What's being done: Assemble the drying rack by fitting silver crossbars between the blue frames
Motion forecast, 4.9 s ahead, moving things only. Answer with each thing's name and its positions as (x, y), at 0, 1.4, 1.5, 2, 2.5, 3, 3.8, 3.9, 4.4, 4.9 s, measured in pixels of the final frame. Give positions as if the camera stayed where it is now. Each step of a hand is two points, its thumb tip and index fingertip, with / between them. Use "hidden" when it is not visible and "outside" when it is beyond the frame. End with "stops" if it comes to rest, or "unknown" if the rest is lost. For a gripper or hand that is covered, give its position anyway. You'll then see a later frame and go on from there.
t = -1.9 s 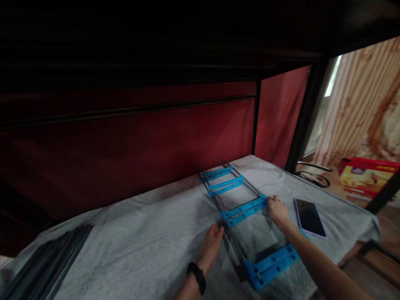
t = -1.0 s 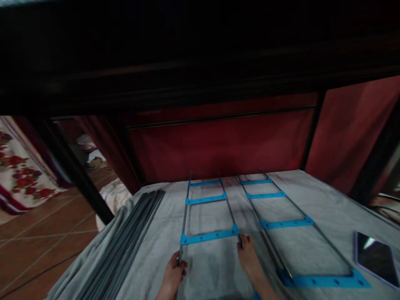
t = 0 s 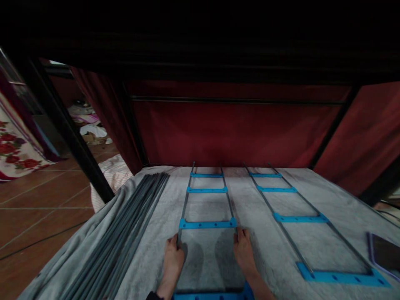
silver crossbar rod: hidden hidden hidden hidden hidden hidden (143, 230) (143, 227) (164, 200) (242, 203)
left hand: (176, 249)/(178, 236) (176, 236)/(179, 222) (175, 237)/(179, 223) (175, 234)/(176, 220) (184, 240)/(185, 223) (196, 248)/(186, 225) (149, 234)/(152, 226) (146, 236)/(150, 229) (153, 229)/(155, 216) (218, 235)/(223, 225)
right hand: (239, 237)/(234, 230) (223, 243)/(230, 226) (223, 243)/(230, 227) (223, 228)/(227, 212) (189, 186)/(192, 181) (187, 184)/(192, 180) (235, 241)/(234, 225) (240, 240)/(239, 227) (232, 238)/(230, 226) (230, 220)/(226, 217)

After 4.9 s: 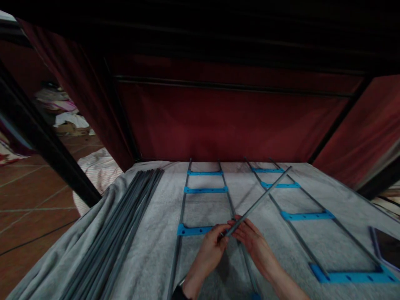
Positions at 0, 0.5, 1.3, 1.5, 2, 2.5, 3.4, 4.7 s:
ladder-like rack frame with blue brackets: (203, 231) (203, 231) (203, 231) (203, 231) (203, 231) (211, 230) (213, 229) (209, 227)
silver crossbar rod: (255, 204) (268, 147) (254, 112) (256, 108) (248, 111) (244, 115) (236, 111) (244, 115)
left hand: (230, 241)/(234, 228) (188, 216)/(187, 213) (188, 215)/(188, 212) (187, 216)/(188, 213) (184, 220)/(180, 215) (180, 229)/(179, 223) (179, 237)/(189, 225) (178, 229)/(180, 216)
right hand: (243, 224)/(236, 219) (251, 156)/(252, 166) (229, 155)/(234, 162) (228, 157)/(233, 164) (226, 157)/(230, 164) (225, 155)/(229, 163) (221, 155)/(228, 163) (237, 200)/(237, 200)

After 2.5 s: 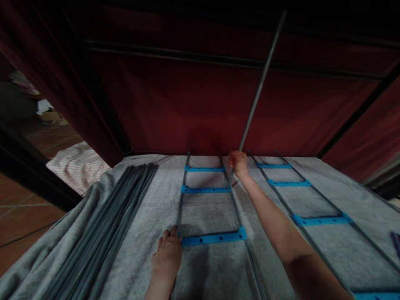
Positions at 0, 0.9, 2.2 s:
silver crossbar rod: (257, 98) (248, 93) (257, 99)
left hand: (176, 238)/(175, 229) (175, 249)/(186, 231) (174, 240)/(176, 222)
right hand: (231, 149)/(236, 159) (226, 150)/(233, 159) (244, 203)/(243, 203)

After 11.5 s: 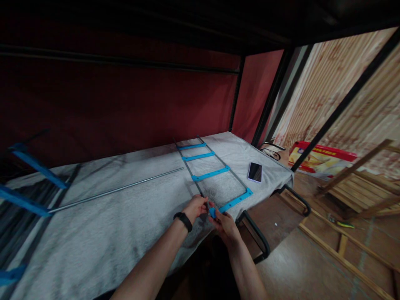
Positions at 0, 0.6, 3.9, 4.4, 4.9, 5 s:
ladder-like rack frame with blue brackets: (211, 174) (211, 174) (223, 177) (153, 174) (198, 186) (199, 188)
right hand: (216, 209)/(216, 210) (214, 208)/(215, 209) (182, 159)/(189, 153) (135, 220)/(133, 217) (202, 176)/(202, 176) (189, 171)/(194, 166)

